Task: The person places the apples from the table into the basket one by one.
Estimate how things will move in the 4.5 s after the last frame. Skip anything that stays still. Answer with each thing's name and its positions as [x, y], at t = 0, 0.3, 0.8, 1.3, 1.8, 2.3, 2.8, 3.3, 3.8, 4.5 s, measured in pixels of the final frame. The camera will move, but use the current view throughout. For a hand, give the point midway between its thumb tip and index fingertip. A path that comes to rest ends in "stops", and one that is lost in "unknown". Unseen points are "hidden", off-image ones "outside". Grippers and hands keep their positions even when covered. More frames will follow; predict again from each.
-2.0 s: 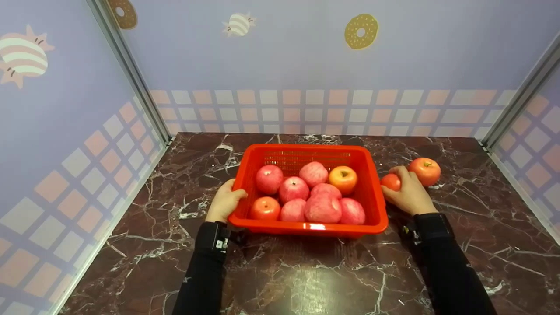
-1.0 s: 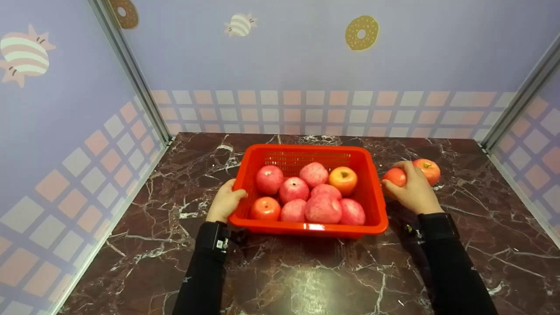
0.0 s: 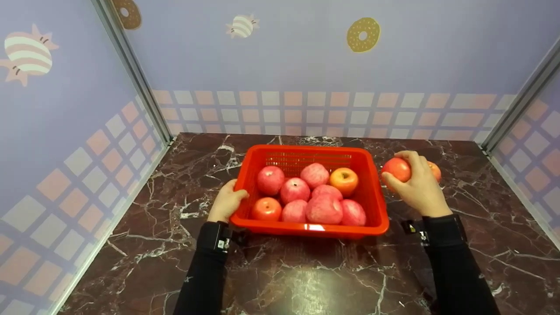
red-orange apple: [397, 171] [393, 169] [377, 164] [370, 156] [331, 153] [322, 162] [313, 174] stops
right hand: [387, 162] [383, 161] [368, 156] [358, 149] [319, 148] [307, 158] [300, 171] [298, 172] [299, 170] [303, 168]

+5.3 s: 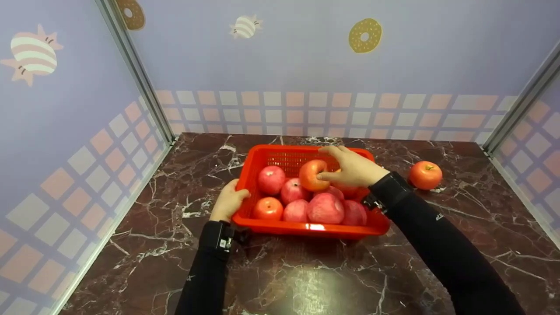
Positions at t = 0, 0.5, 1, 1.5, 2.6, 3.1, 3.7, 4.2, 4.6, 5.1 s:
right hand: [315, 160] [333, 146] [372, 136] [407, 147] [411, 164] [411, 166] [412, 167] [414, 166] [415, 164] [410, 159]

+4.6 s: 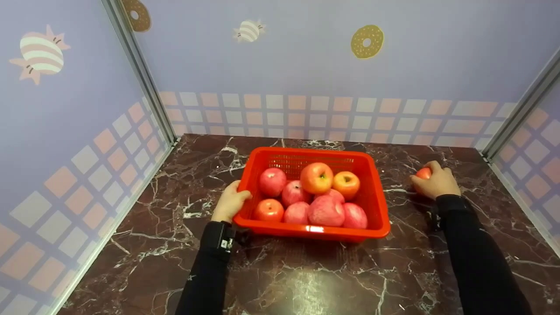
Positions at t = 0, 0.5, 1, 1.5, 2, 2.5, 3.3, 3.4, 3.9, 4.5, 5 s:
red-orange apple: [426, 179] [422, 174] [414, 171] [409, 169] [398, 170] [387, 168] [351, 168] [350, 169] [347, 181] [353, 188] [356, 189]
right hand: [414, 168] [410, 163] [404, 158] [401, 154] [388, 154] [374, 156] [336, 161] [334, 162] [331, 176] stops

